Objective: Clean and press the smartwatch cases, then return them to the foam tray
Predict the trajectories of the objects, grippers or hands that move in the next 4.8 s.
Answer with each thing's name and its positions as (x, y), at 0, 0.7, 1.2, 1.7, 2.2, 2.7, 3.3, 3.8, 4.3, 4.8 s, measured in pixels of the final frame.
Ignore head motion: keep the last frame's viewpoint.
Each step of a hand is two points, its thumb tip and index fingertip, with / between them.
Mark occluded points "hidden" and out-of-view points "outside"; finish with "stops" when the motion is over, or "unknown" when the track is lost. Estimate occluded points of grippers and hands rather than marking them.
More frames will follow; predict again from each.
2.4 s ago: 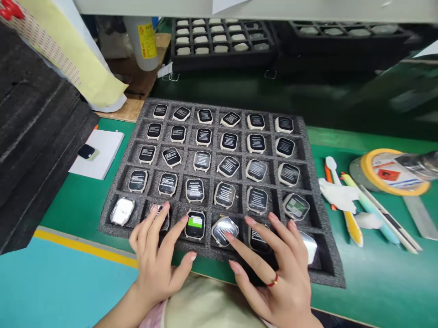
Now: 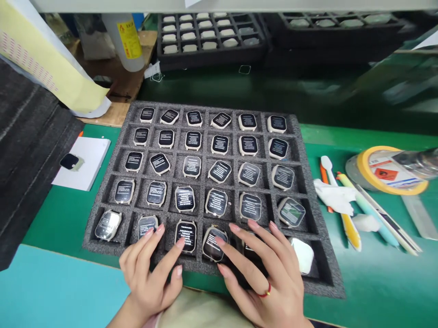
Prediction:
left hand: (173, 259)/(182, 241) (170, 248)/(180, 227) (181, 228)/(186, 198) (176, 228)/(181, 202) (193, 201)/(189, 165) (187, 191)/(186, 158) (188, 167)/(186, 141) (185, 157)/(187, 125) (177, 146)/(173, 114) (192, 136)/(189, 114)
right hand: (228, 255)/(220, 245) (226, 252)/(229, 217) (212, 248)/(222, 206) (224, 250)/(227, 207) (216, 210)/(218, 170) (297, 148)/(355, 27) (217, 174)/(219, 139) (219, 162)/(225, 129) (225, 144)/(233, 112) (209, 142)/(216, 114)

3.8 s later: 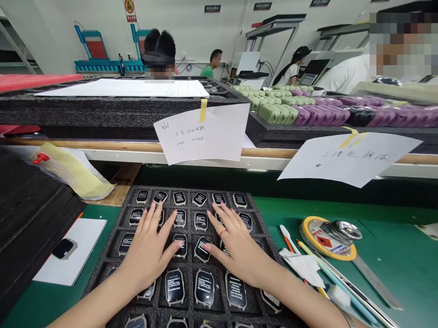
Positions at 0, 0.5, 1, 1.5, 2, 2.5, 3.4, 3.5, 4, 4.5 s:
left hand: (177, 239)/(178, 212) (171, 229)/(168, 203) (182, 217)/(179, 198) (183, 217)/(178, 197) (195, 216)/(188, 190) (230, 222)/(223, 198) (228, 219)/(221, 197) (227, 217)/(220, 195) (232, 242)/(228, 212) (231, 247)/(230, 215)
right hand: (204, 243)/(206, 212) (207, 227)/(209, 200) (195, 222)/(199, 198) (213, 220)/(216, 198) (244, 211)/(241, 196) (246, 210)/(241, 196) (257, 236)/(253, 213) (259, 236)/(254, 213) (256, 239)/(248, 219) (259, 237)/(252, 217)

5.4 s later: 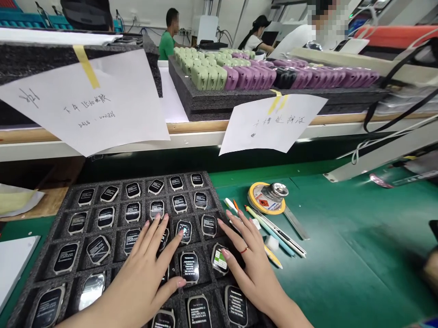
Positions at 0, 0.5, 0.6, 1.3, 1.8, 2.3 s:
left hand: (180, 272)/(185, 232) (179, 300)/(185, 255) (179, 304)/(186, 258) (185, 324)/(193, 274) (185, 321)/(194, 273) outside/(198, 290)
right hand: (226, 248)/(220, 221) (238, 278)/(224, 257) (235, 281)/(221, 259) (235, 282)/(219, 260) (239, 284)/(223, 266) (251, 298)/(240, 269)

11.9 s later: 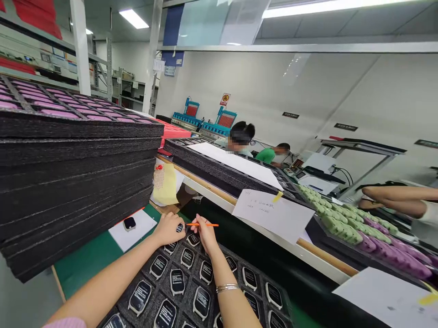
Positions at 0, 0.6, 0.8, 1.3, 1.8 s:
right hand: (192, 214)/(189, 215) (185, 222)/(184, 222) stops

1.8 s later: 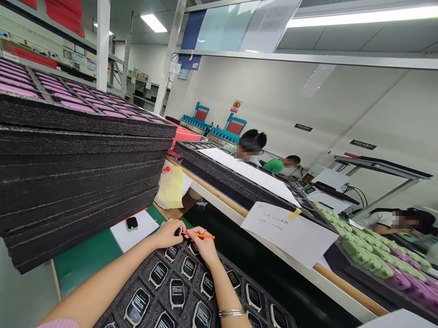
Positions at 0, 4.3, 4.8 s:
orange plastic stick: (199, 235) (211, 230) (213, 229)
right hand: (188, 229)/(186, 229) (203, 219)/(199, 220) (203, 219)/(199, 219)

